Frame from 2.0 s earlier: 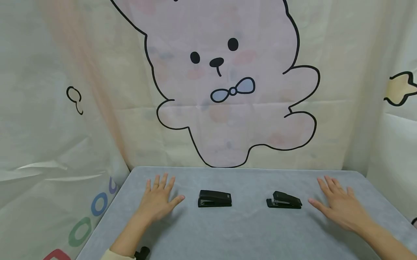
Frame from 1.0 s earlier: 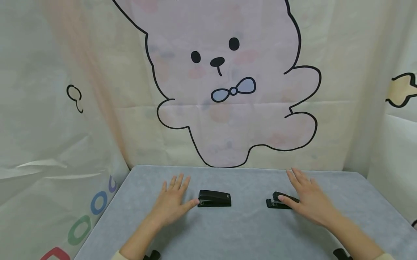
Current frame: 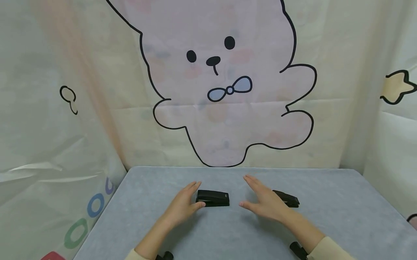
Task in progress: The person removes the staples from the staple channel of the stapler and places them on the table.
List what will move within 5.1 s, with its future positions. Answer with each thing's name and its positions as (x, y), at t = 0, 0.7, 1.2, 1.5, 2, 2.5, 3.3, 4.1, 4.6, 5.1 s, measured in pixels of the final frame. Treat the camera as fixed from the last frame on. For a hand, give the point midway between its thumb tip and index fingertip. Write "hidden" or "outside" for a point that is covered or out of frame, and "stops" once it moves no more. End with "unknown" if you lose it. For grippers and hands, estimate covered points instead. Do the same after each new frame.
black stapler: (213, 199) (213, 199) (213, 199) (214, 199) (218, 201) (225, 210) (234, 226) (233, 228) (230, 227) (229, 227)
left hand: (206, 193) (205, 195) (206, 196) (206, 198) (210, 201) (217, 209) (227, 227) (217, 229) (218, 233) (220, 235)
right hand: (245, 190) (229, 199) (228, 199) (229, 201) (235, 205) (241, 215) (253, 231) (242, 229) (230, 229) (229, 229)

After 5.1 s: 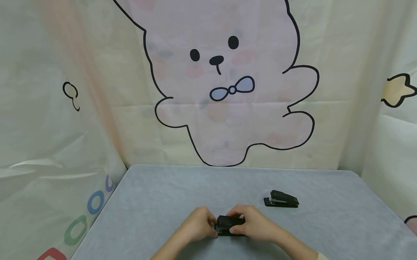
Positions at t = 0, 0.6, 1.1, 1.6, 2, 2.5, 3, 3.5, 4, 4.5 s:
black stapler: (230, 226) (232, 227) (236, 227) (238, 226) (240, 227) (242, 228) (244, 229) (247, 229) (249, 229) (252, 229)
right hand: (230, 228) (232, 224) (236, 219) (241, 218) (248, 216) (253, 218) (259, 217) (267, 217) (272, 221) (277, 223)

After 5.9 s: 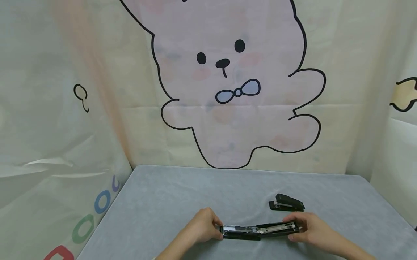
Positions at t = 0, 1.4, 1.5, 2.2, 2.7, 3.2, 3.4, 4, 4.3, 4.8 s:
black stapler: (258, 232) (257, 232) (257, 232) (243, 232) (235, 233) (230, 234) stops
right hand: (289, 232) (271, 219) (269, 220) (251, 232) (243, 234) (238, 234) (238, 234) (235, 231) (233, 230) (237, 229)

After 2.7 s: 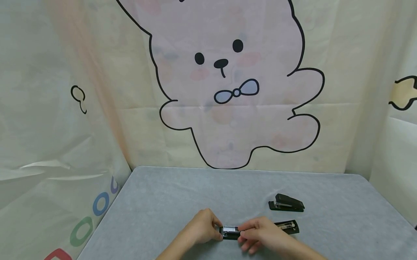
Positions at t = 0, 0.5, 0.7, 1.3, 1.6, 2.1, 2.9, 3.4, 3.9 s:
black stapler: (235, 234) (230, 235) (230, 235) (228, 235) (227, 235) (228, 235) (247, 234) (256, 233) (257, 232)
silver strip of staples: (229, 229) (229, 229) (229, 230) (229, 228) (228, 229) (230, 228) (246, 221) (267, 209) (291, 209)
right hand: (243, 235) (238, 235) (237, 235) (235, 232) (233, 231) (236, 230) (255, 224) (276, 212) (304, 210)

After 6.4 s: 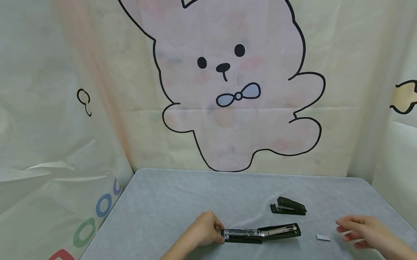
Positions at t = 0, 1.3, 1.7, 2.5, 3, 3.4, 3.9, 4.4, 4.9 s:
black stapler: (259, 235) (261, 236) (261, 236) (260, 236) (255, 230) (242, 222) (231, 214) (220, 210) (207, 205)
left hand: (227, 239) (227, 239) (227, 240) (227, 240) (220, 235) (210, 228) (199, 222) (185, 215) (175, 209)

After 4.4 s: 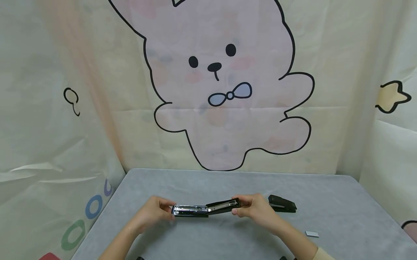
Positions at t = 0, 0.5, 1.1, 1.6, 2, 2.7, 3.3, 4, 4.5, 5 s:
black stapler: (207, 210) (194, 206) (189, 207) (188, 208) stops
left hand: (177, 215) (167, 209) (162, 209) (161, 212) (161, 208) (179, 194) (205, 188) (229, 189) (247, 189) (262, 192)
right hand: (233, 207) (218, 204) (211, 207) (214, 202) (221, 201) (237, 194) (260, 190) (289, 197) (301, 199) (301, 198)

